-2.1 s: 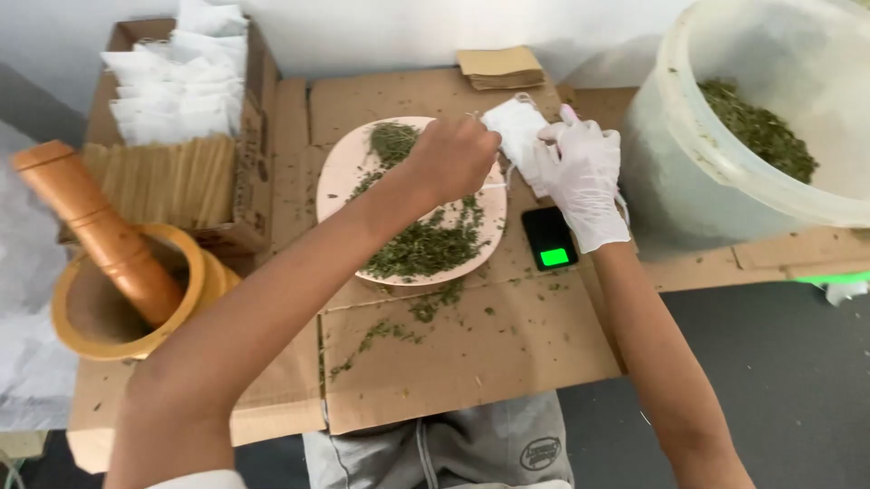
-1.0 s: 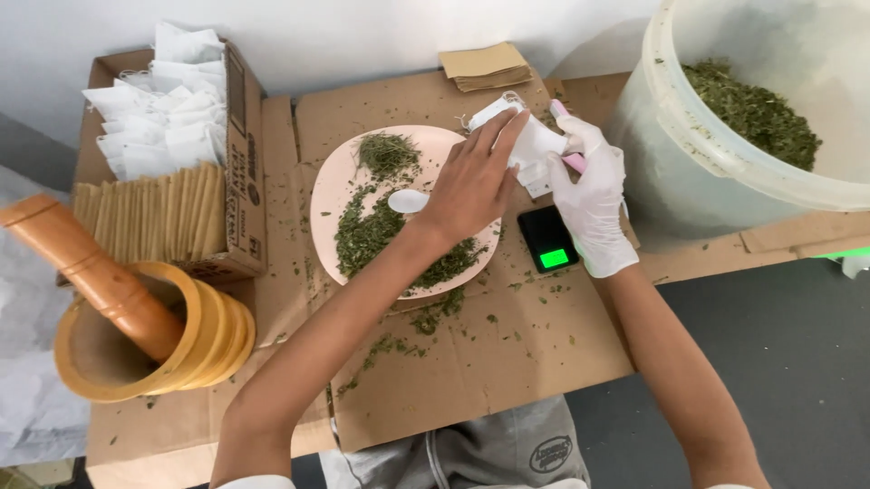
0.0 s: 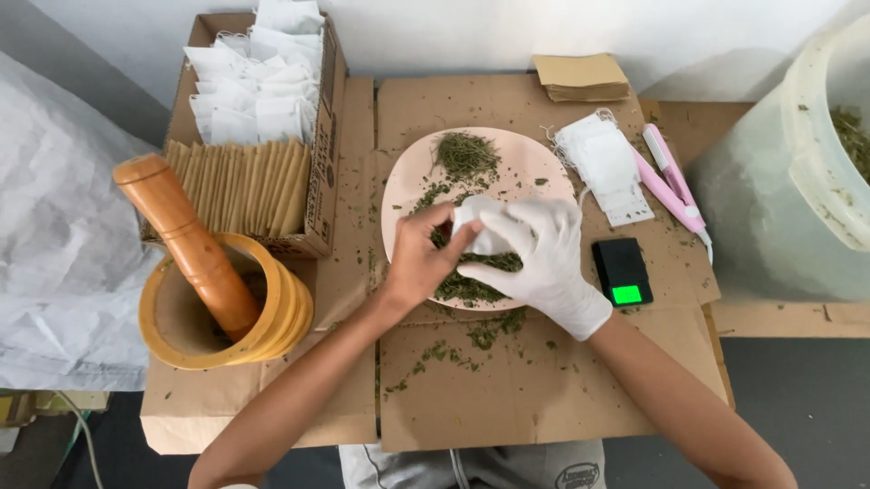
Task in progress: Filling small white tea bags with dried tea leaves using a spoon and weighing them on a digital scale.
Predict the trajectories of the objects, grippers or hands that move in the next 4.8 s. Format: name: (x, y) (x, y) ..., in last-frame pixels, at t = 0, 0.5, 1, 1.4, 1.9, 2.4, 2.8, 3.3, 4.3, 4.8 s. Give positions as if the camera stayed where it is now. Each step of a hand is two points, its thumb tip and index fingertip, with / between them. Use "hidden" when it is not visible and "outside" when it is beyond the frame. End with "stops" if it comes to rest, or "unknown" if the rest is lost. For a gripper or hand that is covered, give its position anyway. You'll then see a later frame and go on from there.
small white tea bag: (478, 224) (489, 228) (502, 228) (491, 229) (486, 230) (489, 244) (485, 218) (487, 237) (502, 226) (480, 234)
left hand: (488, 224)/(480, 235) (457, 224)/(465, 205) (488, 244)/(484, 217) (475, 218)/(478, 221) (488, 228)/(477, 227) (493, 235)/(492, 234) (489, 239)/(495, 227) (490, 225)/(499, 217) (511, 273)/(512, 241) (474, 211)/(478, 225)
right hand: (463, 268)/(484, 215) (498, 235)/(503, 231) (515, 231)/(514, 219) (503, 232)/(518, 219) (498, 234)/(511, 208) (473, 264)/(480, 245) (511, 235)/(509, 228) (499, 240)/(496, 227) (526, 250)/(501, 188) (480, 263)/(473, 224)

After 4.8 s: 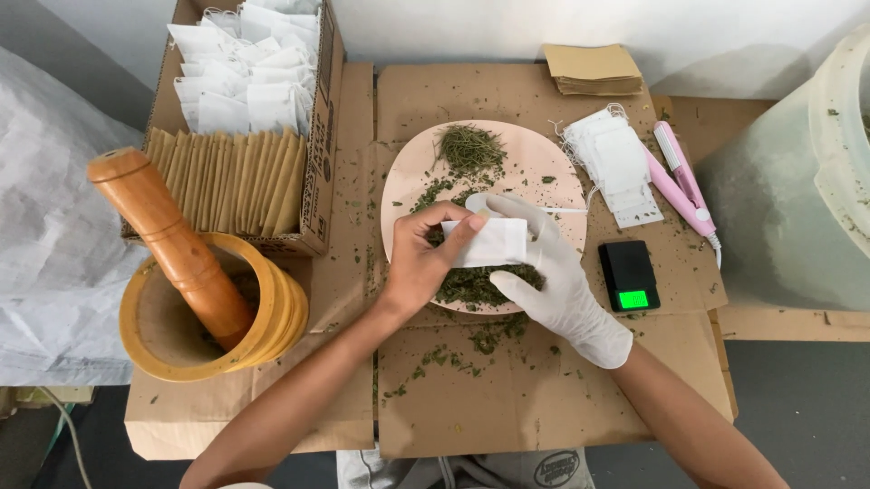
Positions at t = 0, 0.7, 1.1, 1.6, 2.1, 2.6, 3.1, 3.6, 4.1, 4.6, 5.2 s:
small white tea bag: (488, 242) (492, 231) (491, 239) (461, 212) (447, 199) (437, 193) (439, 198) (436, 198) (436, 197) (439, 200) (448, 207)
white plastic spoon: (517, 206) hidden hidden (518, 211) (519, 202) (517, 203) (528, 197) (504, 176) (508, 197) (511, 203) (554, 177)
left hand: (483, 217)/(486, 232) (513, 266)/(497, 203) (494, 250)/(494, 221) (470, 219)/(467, 188) (456, 209)/(453, 178) (448, 202)/(443, 170) (451, 209)/(443, 175) (449, 208)/(439, 173) (452, 208)/(440, 172) (452, 215)/(446, 174) (461, 226)/(454, 181)
right hand: (488, 273)/(482, 231) (511, 239)/(519, 238) (495, 257)/(499, 242) (522, 216)/(525, 192) (542, 209)/(548, 205) (527, 211)/(542, 197) (549, 187)/(555, 183) (515, 169)/(526, 156) (526, 189)/(519, 181) (527, 189)/(513, 185) (590, 158)/(584, 155)

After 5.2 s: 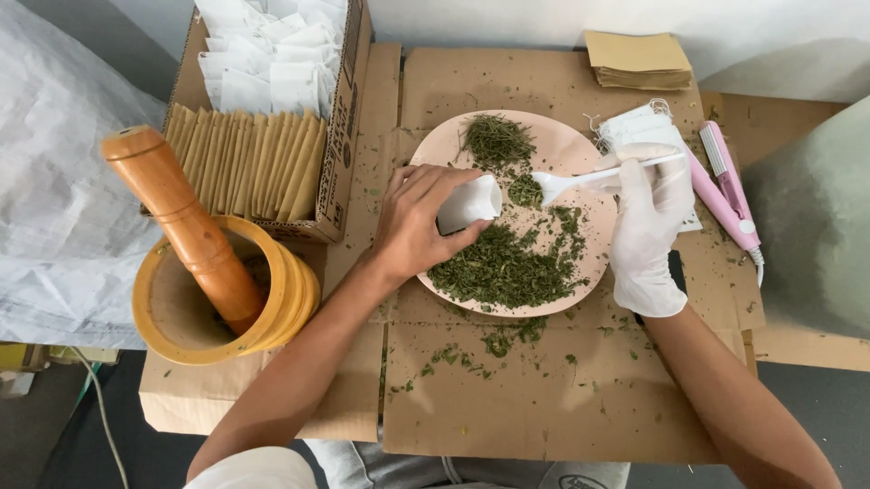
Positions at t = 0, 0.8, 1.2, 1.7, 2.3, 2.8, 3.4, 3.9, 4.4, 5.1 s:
small white tea bag: (470, 202) (472, 204) (469, 201) (455, 186) (451, 181) (453, 180) (456, 182) (469, 200) (461, 199) (452, 182)
white plastic spoon: (587, 178) (535, 213) (528, 218) (550, 188) (521, 210) (524, 209) (536, 199) (575, 180) (536, 215) (529, 197)
left hand: (482, 223)/(478, 175) (479, 224)/(483, 182) (478, 220)/(478, 178) (470, 207)/(459, 159) (463, 201)/(448, 155) (466, 202)/(449, 155) (468, 205)/(453, 156) (486, 220)/(474, 171) (477, 222)/(467, 171) (468, 206)/(449, 153)
right hand: (630, 160)/(623, 156) (543, 210)/(552, 204) (537, 224)/(546, 214) (607, 186)/(596, 182) (540, 196)/(529, 191) (549, 189)/(533, 188) (562, 176)/(549, 178) (622, 171)/(614, 164) (569, 217)/(560, 218) (559, 186)/(543, 184)

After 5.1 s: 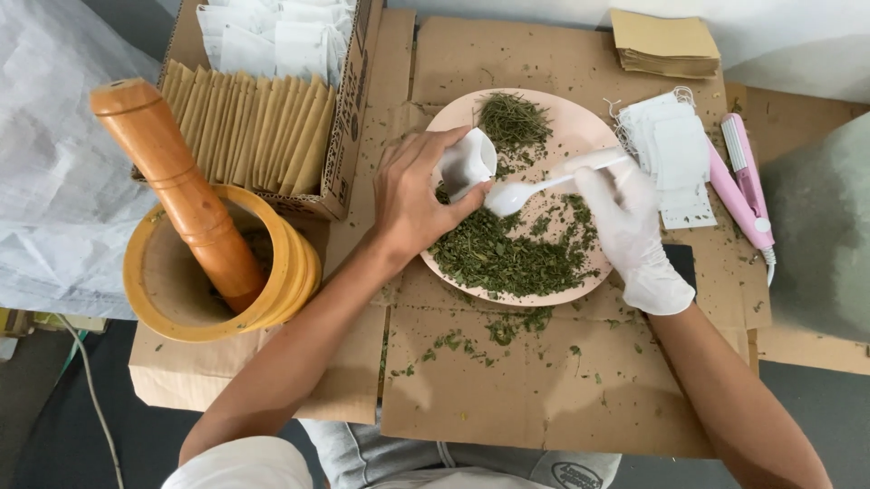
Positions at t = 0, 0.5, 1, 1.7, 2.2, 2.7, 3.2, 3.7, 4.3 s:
small white tea bag: (468, 162) (476, 172) (480, 181) (469, 147) (570, 169) (558, 170) (561, 178) (554, 189) (551, 194)
white plastic spoon: (549, 182) (597, 166) (567, 178) (536, 192) (578, 224) stops
left hand: (482, 189)/(466, 131) (490, 200)/(480, 138) (493, 205)/(488, 152) (489, 174)/(466, 129) (573, 179)/(562, 136) (554, 172)/(555, 181) (566, 218)/(565, 181) (564, 222)/(565, 183) (560, 218)/(565, 202)
right hand: (581, 172)/(564, 169) (638, 143)/(628, 142) (616, 181)/(605, 180) (564, 175)/(587, 134) (564, 184)/(570, 179) (567, 187)/(578, 183) (589, 182)/(599, 181) (576, 181)/(588, 180) (575, 185)/(574, 188)

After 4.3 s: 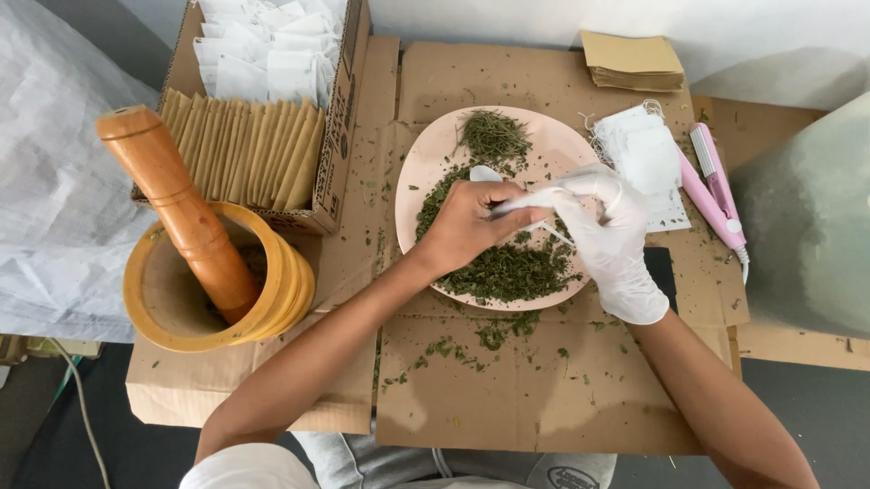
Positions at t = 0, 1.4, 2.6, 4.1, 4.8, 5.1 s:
small white tea bag: (530, 201) (587, 203) (673, 259) (673, 259) (665, 255) (672, 247)
left hand: (539, 223)/(543, 207) (555, 204)/(561, 215) (649, 224)/(655, 216) (646, 234)/(652, 221) stops
right hand: (552, 192)/(551, 195) (627, 197)/(638, 184) (779, 271)/(779, 260) (728, 267)/(728, 266) (693, 261)/(716, 255) (689, 256)/(728, 227)

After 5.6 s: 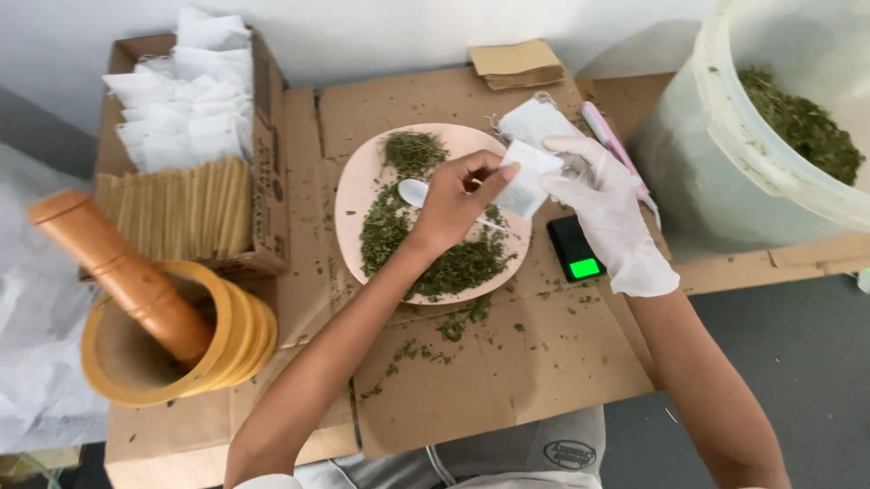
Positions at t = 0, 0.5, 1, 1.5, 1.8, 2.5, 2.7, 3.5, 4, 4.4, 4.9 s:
small white tea bag: (525, 178) (367, 108) (266, 95) (172, 111) (156, 99) (150, 134) (151, 133) (146, 135) hidden hidden hidden
left hand: (509, 170)/(513, 178) (355, 84)/(348, 116) (253, 84)/(243, 86) (159, 112)/(144, 112) (145, 91)/(133, 93) (143, 152)/(111, 145) (119, 152)/(117, 145) (107, 77)/(128, 81) (303, 97)/(321, 87) (463, 168)/(465, 151) (526, 176)/(551, 157)
right hand: (545, 179)/(553, 141) (393, 103)/(384, 84) (286, 91)/(293, 57) (194, 96)/(190, 70) (185, 98)/(178, 71) (175, 149)/(167, 129) (194, 152)/(179, 140) (189, 118)/(171, 100) (305, 114)/(312, 115) (462, 163)/(469, 154) (559, 191)/(570, 137)

